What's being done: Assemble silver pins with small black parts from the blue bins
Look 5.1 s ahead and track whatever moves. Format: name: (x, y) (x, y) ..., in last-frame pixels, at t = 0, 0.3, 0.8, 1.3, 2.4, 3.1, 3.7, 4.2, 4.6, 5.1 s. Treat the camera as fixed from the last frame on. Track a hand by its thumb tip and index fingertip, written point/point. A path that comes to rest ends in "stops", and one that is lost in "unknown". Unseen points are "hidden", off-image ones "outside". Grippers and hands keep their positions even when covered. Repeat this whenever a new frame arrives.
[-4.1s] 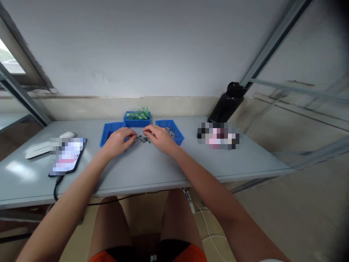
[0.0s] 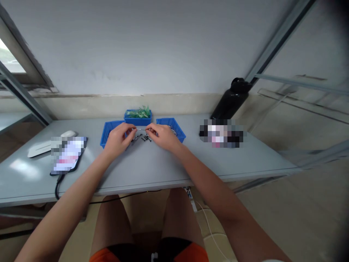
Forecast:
left hand: (135, 131)/(136, 130) (135, 131)/(136, 131) (136, 131)/(137, 131) (137, 133)/(139, 134) (134, 131)/(136, 131) (139, 135)/(140, 135) (135, 131)/(136, 131) (136, 133)/(138, 132) (135, 130)/(136, 130) (140, 136)/(142, 137)
right hand: (148, 131)/(146, 133) (147, 131)/(146, 133) (147, 129)/(146, 130) (147, 129)/(144, 129) (146, 131)/(144, 132) (146, 130)/(144, 130) (145, 133)/(142, 134) (143, 136)/(141, 137) (148, 128)/(147, 129) (147, 130)/(145, 131)

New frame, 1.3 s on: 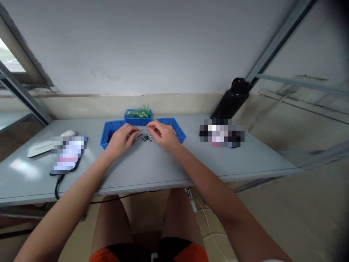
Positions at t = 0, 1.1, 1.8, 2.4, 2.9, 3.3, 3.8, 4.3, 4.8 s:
right hand: (147, 129)/(145, 129) (146, 131)/(144, 132) (146, 130)/(144, 130) (145, 133)/(143, 134) (143, 136)/(141, 137) (148, 128)/(147, 129) (148, 130)/(145, 131) (149, 127)/(148, 129) (150, 128)/(146, 125)

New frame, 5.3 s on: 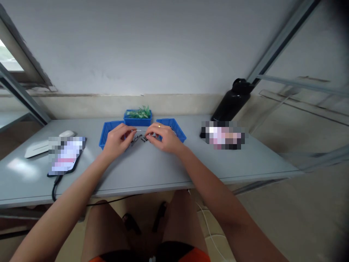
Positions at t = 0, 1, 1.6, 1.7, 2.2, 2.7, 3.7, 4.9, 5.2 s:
left hand: (135, 132)/(136, 132) (138, 150)/(136, 151) (128, 149)/(130, 152) (128, 148)/(130, 152) (132, 147)/(131, 148) (133, 146)/(132, 147) (138, 138)/(138, 138) (138, 137)/(138, 134) (137, 135)/(140, 134)
right hand: (147, 137)/(146, 139) (160, 119)/(157, 124) (144, 153)/(149, 156) (144, 154)/(147, 157) (144, 154)/(142, 156) (144, 152)/(144, 155) (145, 136)/(141, 134) (147, 129)/(144, 132) (143, 133)/(141, 138)

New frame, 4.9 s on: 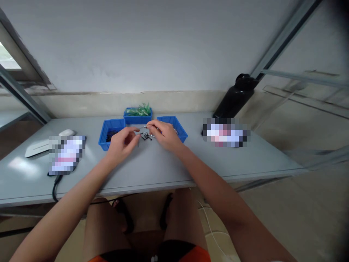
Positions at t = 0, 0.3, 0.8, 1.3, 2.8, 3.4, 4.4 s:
silver pin: (145, 127) (140, 130) (139, 131) (141, 135) (140, 129) stops
left hand: (138, 135)/(138, 132) (137, 133)/(140, 132) (138, 134)/(139, 134) (141, 138)/(141, 139) (135, 131)/(137, 130) (133, 130)/(135, 129) (134, 131)/(134, 131)
right hand: (147, 126)/(144, 130) (143, 131)/(141, 136) (142, 134)/(140, 135) (142, 134)/(141, 136) (147, 128)/(145, 130) stops

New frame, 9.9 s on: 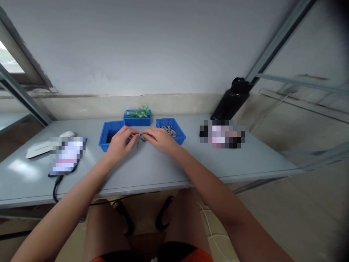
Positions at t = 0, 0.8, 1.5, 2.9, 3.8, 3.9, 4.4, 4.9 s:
silver pin: hidden (149, 129) (143, 135) (143, 133) (146, 130) (145, 130) (140, 134) (140, 132)
left hand: (137, 135)/(138, 135) (138, 146)/(137, 149) (141, 144)/(142, 146) (138, 136)/(139, 136) (136, 135)/(138, 135) (134, 133)/(136, 133) stops
right hand: (143, 135)/(140, 136) (150, 131)/(148, 131) (146, 137)/(141, 136) (147, 134)/(143, 135) (147, 130)/(144, 131) (147, 131)/(144, 131) (143, 136)/(140, 137) (145, 134)/(141, 136)

